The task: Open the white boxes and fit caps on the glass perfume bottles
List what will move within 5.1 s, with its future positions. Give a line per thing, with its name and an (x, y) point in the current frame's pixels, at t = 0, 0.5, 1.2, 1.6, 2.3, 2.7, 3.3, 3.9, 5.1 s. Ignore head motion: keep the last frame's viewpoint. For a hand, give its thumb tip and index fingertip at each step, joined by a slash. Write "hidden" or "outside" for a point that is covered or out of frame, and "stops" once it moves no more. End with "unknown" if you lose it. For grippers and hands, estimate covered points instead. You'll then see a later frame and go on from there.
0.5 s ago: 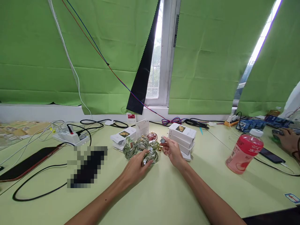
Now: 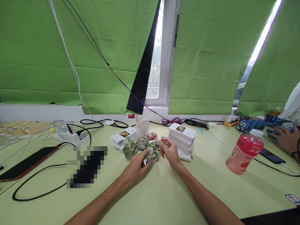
small silver cap: (160, 143) (153, 146) (152, 149) (152, 150) hidden hidden hidden hidden hidden
right hand: (158, 140)/(159, 143) (154, 146)/(154, 142) (152, 151)/(150, 147) (151, 152)/(149, 144) (151, 152)/(150, 146) stops

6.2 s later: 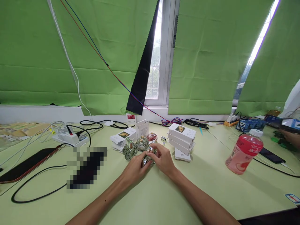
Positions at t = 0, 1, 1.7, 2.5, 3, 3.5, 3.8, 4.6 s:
clear glass perfume bottle: (148, 159) (148, 159) (148, 159) (147, 159) (146, 158) (142, 160) (137, 154) (136, 149)
left hand: (151, 160)/(151, 158) (151, 161)/(151, 158) (152, 160)/(152, 156) (153, 162)/(151, 158) (152, 160)/(149, 149) (145, 158)/(147, 151) (140, 153)/(140, 147) (138, 148)/(138, 142)
right hand: (149, 152)/(149, 147) (150, 152)/(148, 146) (151, 151)/(149, 148) (148, 152)/(151, 149) (152, 150)/(150, 146) (159, 143)/(156, 146) (160, 142)/(159, 145) (161, 143)/(159, 143)

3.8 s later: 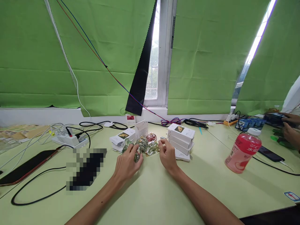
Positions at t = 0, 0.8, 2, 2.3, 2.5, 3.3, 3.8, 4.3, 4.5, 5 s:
clear glass perfume bottle: (152, 149) (152, 149) (152, 150) (151, 151) (150, 153) (145, 157) (148, 156) stops
left hand: (140, 153)/(140, 148) (137, 149)/(137, 143) (147, 159)/(148, 154) (147, 160)/(147, 152) (148, 161)/(148, 151) (146, 162)/(147, 153) (149, 160)/(147, 149) (149, 160)/(148, 150) stops
right hand: (160, 142)/(158, 145) (160, 143)/(158, 143) (158, 146)/(153, 142) (159, 145)/(153, 143) (158, 145)/(153, 144) (161, 146)/(158, 141) (166, 147)/(162, 137) (166, 149)/(160, 146) (165, 146)/(161, 147) unknown

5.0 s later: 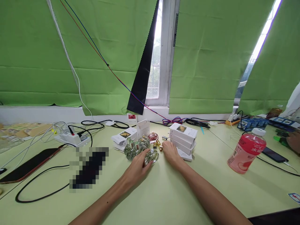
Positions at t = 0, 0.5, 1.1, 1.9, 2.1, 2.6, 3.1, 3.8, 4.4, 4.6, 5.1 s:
small gold cap: (161, 148) (161, 148) (161, 148) (160, 147) (159, 145) (154, 144) (152, 147) hidden hidden hidden hidden

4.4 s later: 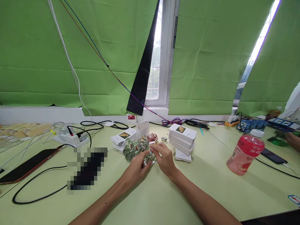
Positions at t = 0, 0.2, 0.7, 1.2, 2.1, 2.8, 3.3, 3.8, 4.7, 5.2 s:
right hand: (153, 149)/(148, 147) (153, 149)/(148, 147) (152, 149)/(149, 150) (152, 149)/(150, 151) (151, 151)/(148, 151) (151, 151)/(148, 152) (151, 151)/(148, 154) stops

